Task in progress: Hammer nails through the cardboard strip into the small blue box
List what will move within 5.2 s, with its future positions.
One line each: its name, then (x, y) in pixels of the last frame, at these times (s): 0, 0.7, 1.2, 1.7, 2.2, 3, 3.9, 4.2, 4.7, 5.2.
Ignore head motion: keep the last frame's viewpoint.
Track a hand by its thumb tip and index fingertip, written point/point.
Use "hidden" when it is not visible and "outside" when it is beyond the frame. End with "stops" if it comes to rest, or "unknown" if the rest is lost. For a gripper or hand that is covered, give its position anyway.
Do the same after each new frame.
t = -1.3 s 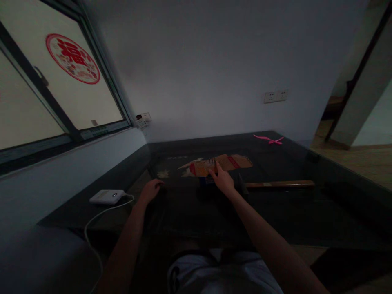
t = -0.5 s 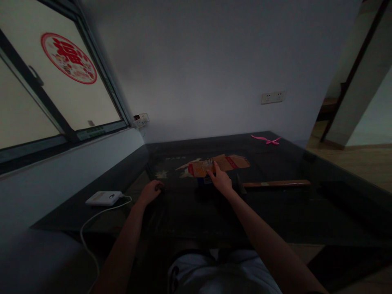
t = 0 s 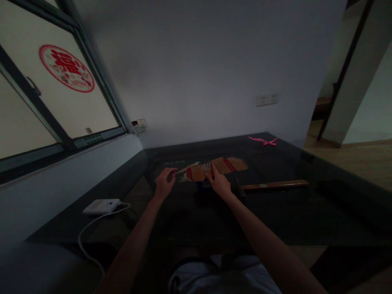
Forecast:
left hand: (174, 175)/(178, 171) (209, 166)/(210, 166) (207, 163)/(208, 163) (205, 161)/(206, 162) (179, 169)/(180, 170) (158, 191)/(159, 190) (158, 189)/(159, 189) (162, 183)/(164, 182) (212, 165)/(213, 163) (208, 158)/(209, 160)

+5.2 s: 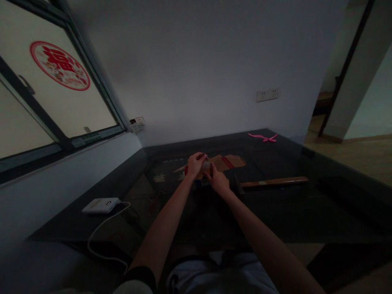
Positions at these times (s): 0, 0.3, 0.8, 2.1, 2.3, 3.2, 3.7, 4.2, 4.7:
brown cardboard strip with red print: (215, 164) (215, 164) (215, 164) (215, 164) (215, 164) (213, 165) (175, 159) (161, 161) (162, 159)
small blue box: (203, 182) (203, 182) (203, 182) (203, 182) (203, 182) (209, 179) (172, 173) (161, 172) (161, 170)
wooden-handled hammer: (269, 182) (269, 182) (269, 182) (269, 182) (269, 182) (269, 182) (268, 183) (265, 185) (209, 192)
left hand: (206, 156)/(207, 158) (176, 171)/(178, 170) (152, 194)/(156, 192) (159, 195)/(163, 193) (176, 182)/(178, 175) (210, 183)/(207, 160) (177, 172)/(170, 156) (159, 174)/(158, 162) (158, 171)/(158, 162)
right hand: (205, 172)/(213, 164) (205, 172)/(213, 164) (204, 173)/(214, 163) (205, 172)/(213, 163) (205, 173)/(214, 163) (210, 180)/(214, 170) (300, 184)/(285, 178) (298, 185)/(289, 183) (226, 208)/(218, 201)

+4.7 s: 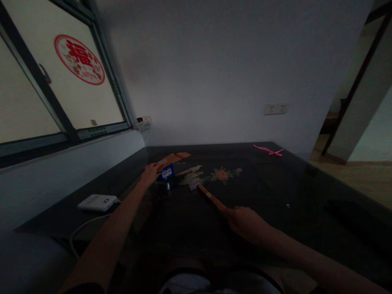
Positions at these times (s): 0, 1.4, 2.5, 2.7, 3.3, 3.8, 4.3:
wooden-handled hammer: (214, 201) (184, 181) stops
left hand: (161, 172)/(162, 163) (182, 167)/(184, 162) (218, 182)/(220, 194) (217, 181)/(219, 191) (223, 207)/(230, 204) (221, 191)/(225, 191) unknown
right hand: (231, 221)/(223, 212) (191, 191)/(193, 188) (209, 190)/(213, 197) (208, 189)/(212, 197) (208, 203)/(201, 190) (209, 204)/(201, 198) (206, 192)/(204, 185)

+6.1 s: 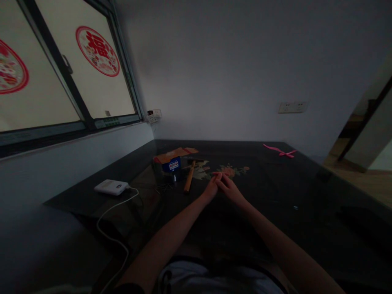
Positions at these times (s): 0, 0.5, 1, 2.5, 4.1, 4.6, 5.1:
brown cardboard strip with red print: (175, 154) (175, 154) (175, 154) (175, 154) (175, 152) (175, 154) (186, 155)
small blue box: (171, 165) (171, 165) (171, 165) (171, 165) (171, 164) (171, 166) (180, 168)
wooden-handled hammer: (190, 176) (190, 176) (190, 176) (190, 176) (190, 176) (191, 174) (203, 175)
left hand: (221, 173)/(228, 176) (221, 173)/(228, 176) (221, 173)/(228, 176) (225, 175)/(229, 176) (179, 158)/(175, 147) (177, 163)/(171, 152) (184, 166)/(181, 154)
right hand: (217, 180)/(213, 174) (216, 180)/(213, 175) (217, 180)/(213, 175) (217, 181)/(214, 175) (194, 185)/(192, 179) (185, 178)/(189, 175) (201, 181)/(203, 178)

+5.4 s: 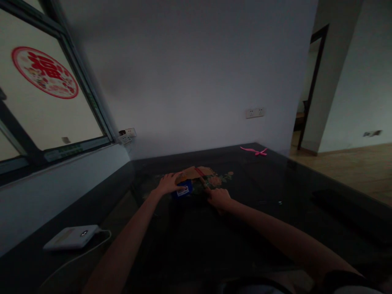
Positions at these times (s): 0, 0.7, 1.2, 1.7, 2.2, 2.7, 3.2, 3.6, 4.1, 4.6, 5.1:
brown cardboard strip with red print: (187, 174) (224, 186) (222, 191) stops
small blue box: (182, 189) (215, 204) (213, 207) stops
wooden-handled hammer: (209, 192) (261, 200) (263, 203) (263, 201) (263, 201) (264, 202) (266, 204) (267, 204) (271, 212) (268, 209) (268, 209)
left hand: (185, 188)/(182, 172) (218, 205)/(216, 182) (193, 191)/(191, 174) (158, 218)/(162, 207) (183, 239)/(194, 224) (223, 259)/(236, 239) (238, 245)/(245, 225) (216, 230)/(223, 226) (211, 233)/(217, 230) (213, 236)/(211, 236) (201, 236)/(206, 235)
right hand: (210, 199)/(207, 193) (261, 207)/(253, 199) (264, 210)/(263, 210) (262, 210)/(261, 211) (263, 210)/(261, 210) (263, 211)/(262, 209) (263, 210)/(261, 208) (264, 207)/(263, 199) (286, 224)/(279, 219) stops

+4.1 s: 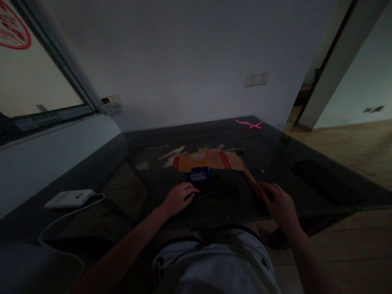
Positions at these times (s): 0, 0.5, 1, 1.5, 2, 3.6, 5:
brown cardboard strip with red print: (207, 161) (207, 161) (207, 161) (207, 161) (207, 161) (199, 159) (203, 159)
left hand: (194, 195)/(199, 193) (195, 197)/(193, 197) (184, 197)/(189, 197) (185, 196)/(189, 195) (189, 195)/(193, 193) unknown
right hand: (261, 188)/(257, 184) (258, 188)/(255, 187) (259, 189)/(256, 186) (258, 189)/(255, 186) (258, 189)/(255, 186) (212, 173)/(202, 150) (227, 154)/(224, 146)

